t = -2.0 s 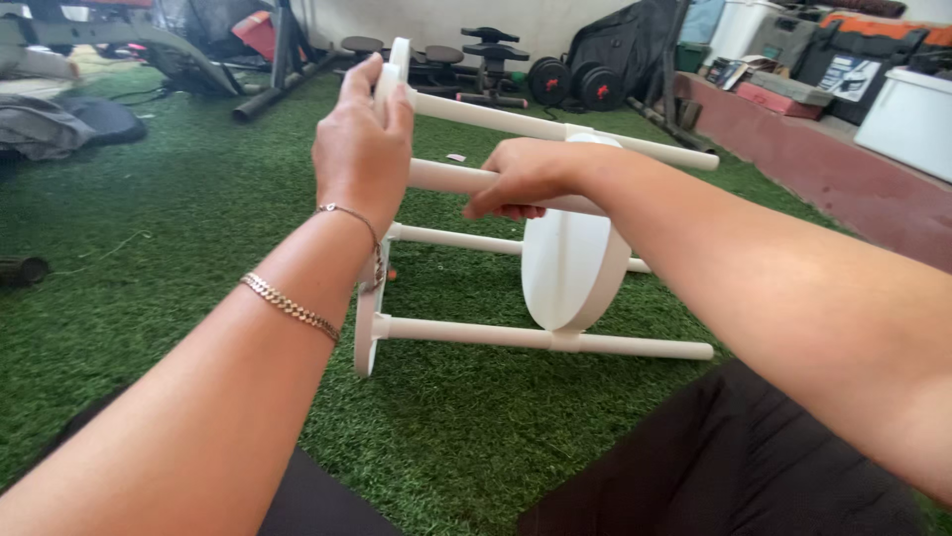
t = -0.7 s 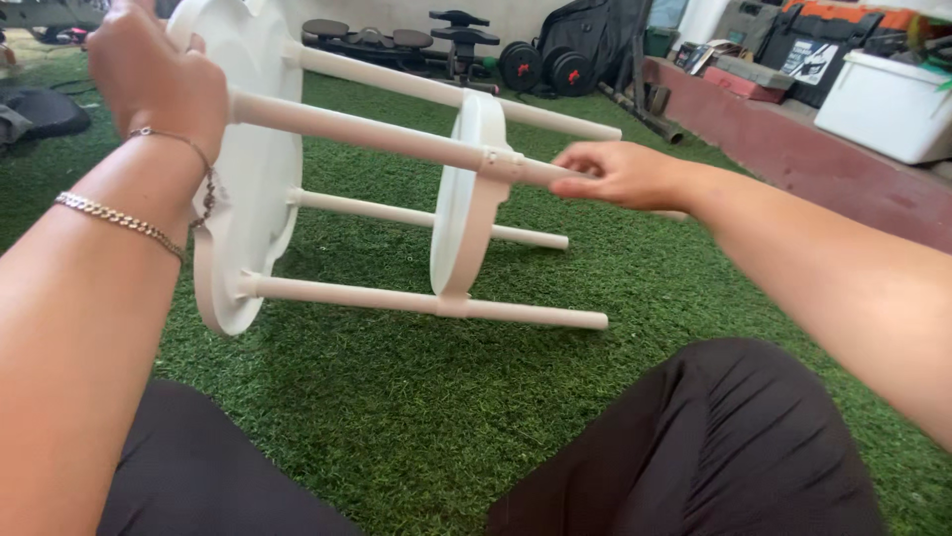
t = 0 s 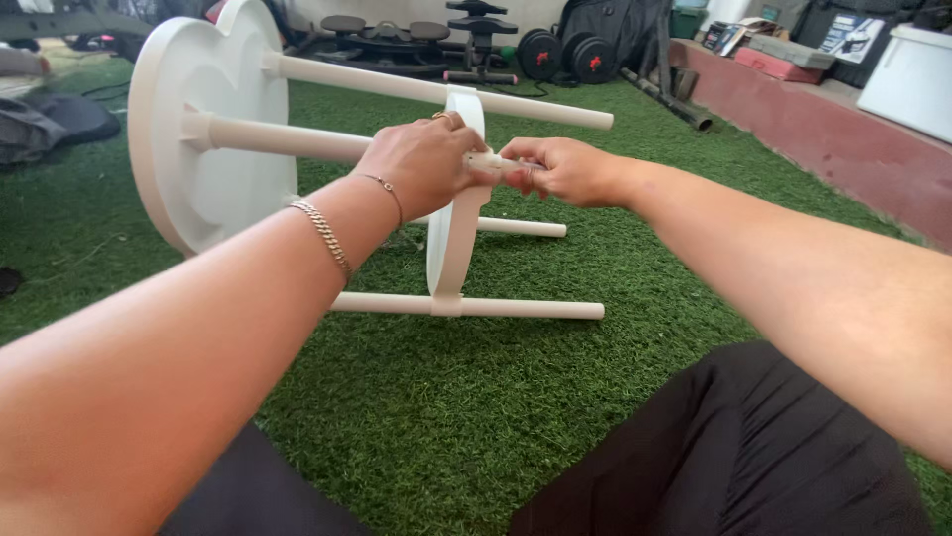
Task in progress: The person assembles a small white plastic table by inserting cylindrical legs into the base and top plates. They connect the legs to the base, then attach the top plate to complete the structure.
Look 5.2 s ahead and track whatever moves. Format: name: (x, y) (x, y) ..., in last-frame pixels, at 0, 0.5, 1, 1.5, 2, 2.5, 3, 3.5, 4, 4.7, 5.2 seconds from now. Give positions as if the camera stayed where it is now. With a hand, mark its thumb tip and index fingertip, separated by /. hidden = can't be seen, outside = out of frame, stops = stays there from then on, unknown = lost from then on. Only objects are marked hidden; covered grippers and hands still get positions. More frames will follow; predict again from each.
white plastic table with clover-shaped top: (320, 171) (323, 178) (332, 164) (333, 168) (331, 172) (332, 178) (295, 159) (314, 193) (324, 188) (322, 184) (325, 192)
white cylindrical table leg: (565, 176) (564, 175) (823, 286) (769, 322) (736, 304) (722, 285) stops
white cylindrical table leg: (534, 310) (534, 310) (534, 310) (534, 310) (534, 310) (539, 298) (538, 259) (613, 192) (652, 194) (615, 191) (576, 195)
left hand: (491, 176)/(474, 146) (481, 174)/(473, 160) (471, 168)/(459, 155) (471, 170)/(456, 156) (470, 174)/(457, 156) (462, 188)/(459, 136) (409, 289)/(394, 246) (478, 200)/(436, 181) (479, 215)/(439, 190) (485, 204)/(440, 188) (493, 197)/(453, 186)
right hand: (506, 181)/(501, 175) (516, 185)/(508, 181) (760, 252)/(751, 239) (767, 324)/(778, 310) (746, 343)/(753, 332) (525, 313)/(518, 279) (491, 291)/(499, 284) (550, 224)/(568, 228) (551, 229)/(571, 224) (517, 203)/(530, 209) (516, 232)/(538, 225)

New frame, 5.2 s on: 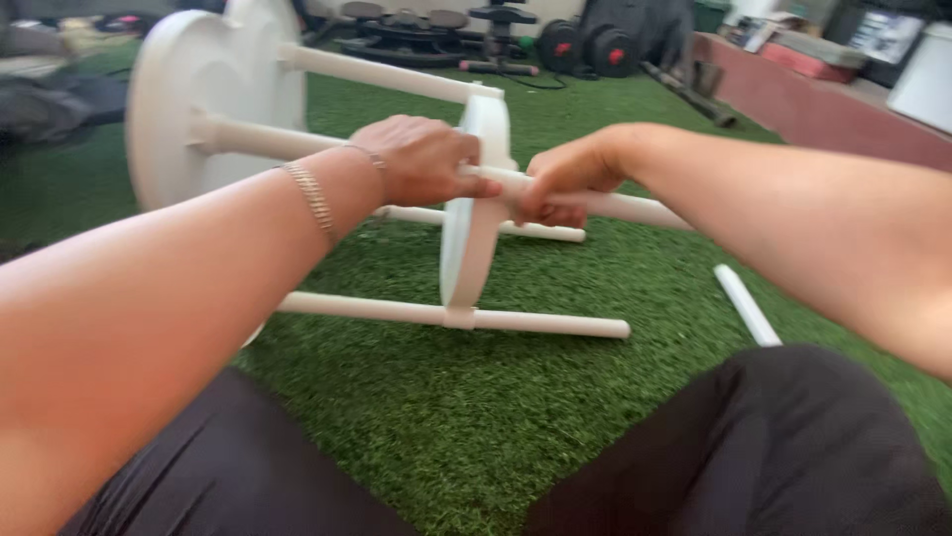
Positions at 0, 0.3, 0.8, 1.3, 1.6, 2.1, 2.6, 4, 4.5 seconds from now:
white plastic table with clover-shaped top: (327, 179) (324, 173) (318, 182) (309, 171) (315, 171) (310, 174) stops
white cylindrical table leg: (602, 203) (606, 196) (594, 194) (596, 175) (597, 178) (589, 174) (587, 170) (617, 181) (627, 161)
left hand: (500, 191)/(460, 177) (494, 188)/(457, 182) (483, 199)/(447, 188) (477, 204)/(438, 192) (478, 200)/(438, 190) (480, 203)/(439, 190) (480, 201)/(440, 188) stops
right hand: (523, 228)/(546, 221) (499, 199)/(527, 199) (545, 246)/(571, 244) (536, 224)/(559, 230) (569, 251)/(599, 256) (551, 234)/(580, 236) (576, 239)/(565, 234) (566, 232)/(555, 240) (577, 223)/(564, 209)

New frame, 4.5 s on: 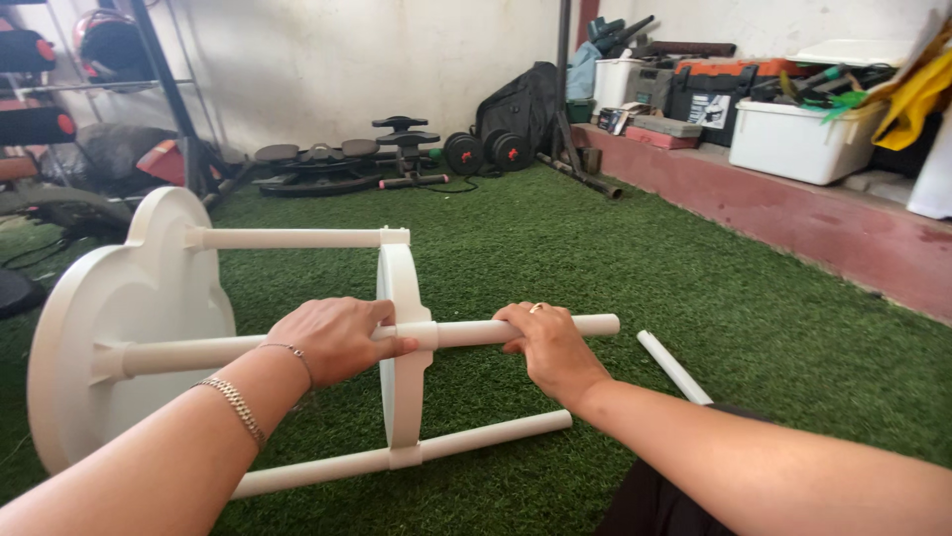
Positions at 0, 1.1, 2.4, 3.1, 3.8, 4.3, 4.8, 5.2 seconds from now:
white plastic table with clover-shaped top: (245, 350) (255, 341) (255, 339) (271, 343) (254, 348) (256, 324) (274, 345) (281, 348)
white cylindrical table leg: (528, 329) (513, 321) (498, 312) (775, 386) (682, 371) stops
white cylindrical table leg: (495, 433) (495, 433) (495, 433) (495, 433) (512, 421) (514, 402) (515, 342) (558, 333)
left hand: (416, 342)/(379, 335) (424, 335)/(389, 326) (428, 337)/(393, 326) (435, 334)/(396, 326) (438, 339)/(388, 333) (362, 406)/(345, 340) (390, 350)/(366, 331) (404, 339)/(381, 323)
right hand: (517, 337)/(503, 327) (514, 332)/(517, 327) (511, 347)/(509, 337) (765, 390)/(766, 363) (465, 464)/(452, 411) (445, 434)/(448, 422) (449, 339)/(491, 355) (487, 346)/(498, 320)

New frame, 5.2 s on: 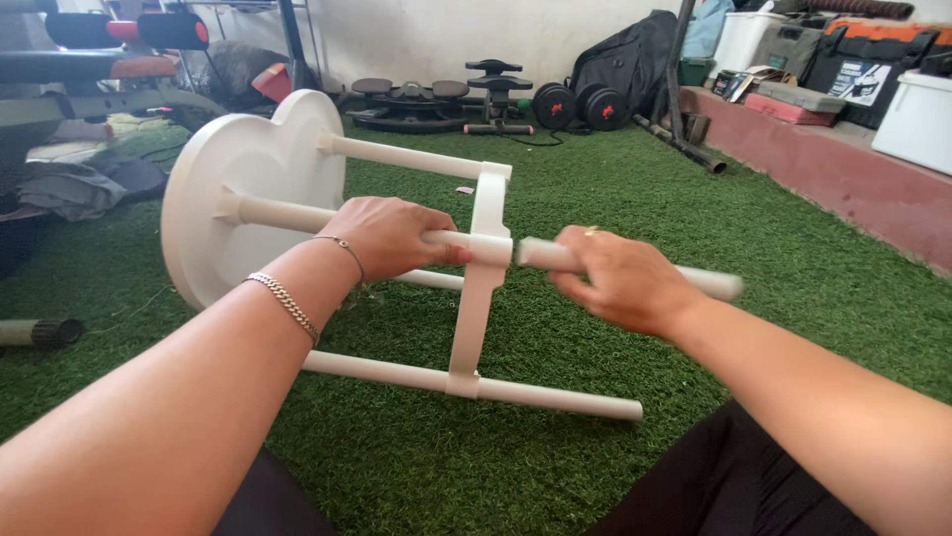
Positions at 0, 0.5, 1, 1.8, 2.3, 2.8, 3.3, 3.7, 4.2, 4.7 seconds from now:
white plastic table with clover-shaped top: (357, 246) (349, 235) (368, 231) (323, 234) (373, 221) (377, 237) (380, 231) (381, 225) stops
white cylindrical table leg: (629, 270) (903, 365) (880, 426) (785, 343) stops
white cylindrical table leg: (561, 400) (561, 400) (561, 400) (576, 322) (585, 324) (621, 298) (633, 279) (627, 280) (625, 280) (624, 292)
left hand: (470, 256)/(449, 241) (473, 256)/(447, 243) (486, 261)/(456, 250) (427, 305)/(404, 245) (490, 316)/(447, 310) (519, 278)/(465, 288) (519, 256)/(464, 274) (519, 260)/(460, 275) (521, 261)/(460, 275) (520, 267)/(458, 282)
right hand: (550, 278)/(565, 256) (844, 358)/(853, 343) (800, 348)/(821, 332) (516, 350)/(520, 342) (536, 340)/(542, 338) (560, 299)/(571, 307) (570, 289)/(579, 263) (600, 302)/(595, 282) (621, 302)/(623, 284) (633, 301)/(626, 295)

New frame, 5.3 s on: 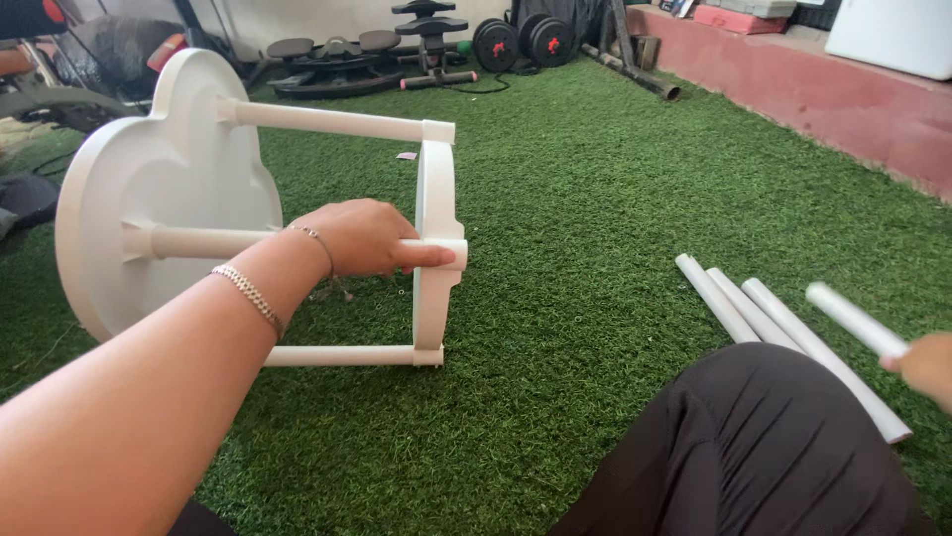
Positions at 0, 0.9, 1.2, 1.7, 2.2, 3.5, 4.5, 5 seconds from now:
white plastic table with clover-shaped top: (275, 231) (324, 228) (293, 194) (300, 256) (332, 245) (442, 241) (417, 247) (421, 253)
white cylindrical table leg: hidden hidden hidden hidden hidden (459, 151) (461, 231) (452, 240)
left hand: (453, 257)/(409, 272) (163, 170)/(161, 166) (244, 135)/(243, 106) (361, 257)/(392, 205) (235, 212)/(247, 213) (256, 217)/(306, 265) (256, 171)/(220, 106) (269, 150)/(244, 77)
right hand: (854, 351)/(883, 355) (424, 151)/(451, 170) (440, 226)/(451, 236) (500, 217)/(476, 260) (428, 167)/(425, 178) (461, 187)/(477, 164) (397, 213)/(425, 223) (517, 282)/(527, 253)

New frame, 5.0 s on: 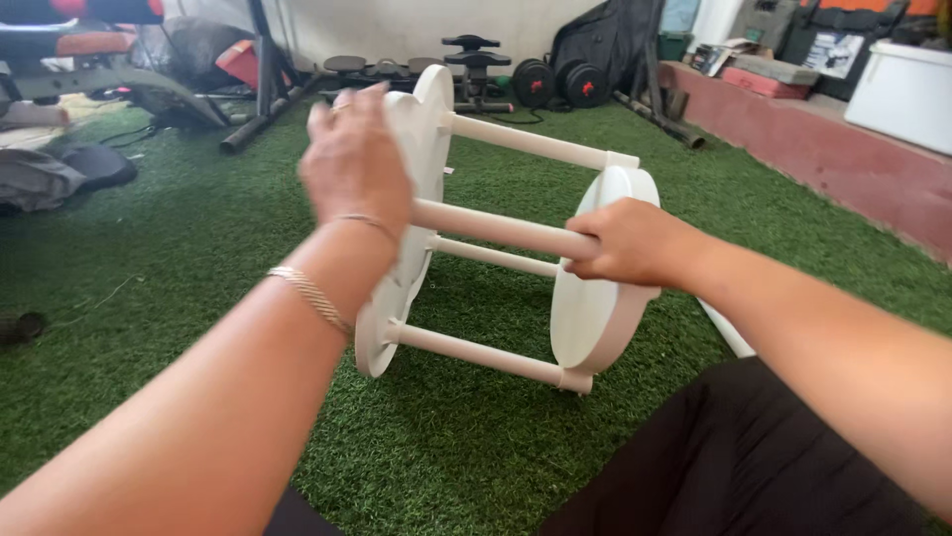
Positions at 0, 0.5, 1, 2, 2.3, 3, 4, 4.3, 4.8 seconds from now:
white plastic table with clover-shaped top: (491, 238) (476, 237) (479, 240) (463, 237) (458, 222) (466, 219) (474, 236) (484, 241) (474, 240)
white cylindrical table leg: (513, 232) (503, 247) (514, 237) (517, 242) (487, 224) (623, 183) (705, 313) stops
left hand: (380, 138)/(373, 77) (585, 284)/(561, 257) (589, 261)/(540, 263) (603, 234)/(579, 264) (604, 245)/(582, 204) (551, 77)/(573, 106) (385, 297)/(340, 241) (381, 295)/(367, 272) (362, 192)/(329, 154)
right hand: (569, 272)/(577, 250) (634, 215)/(625, 235) (625, 194)/(595, 217) (599, 191)/(575, 214) (599, 186)/(578, 206) (669, 225)/(657, 244) (673, 344)/(692, 297) (571, 321)/(568, 306) (595, 166)/(601, 183)

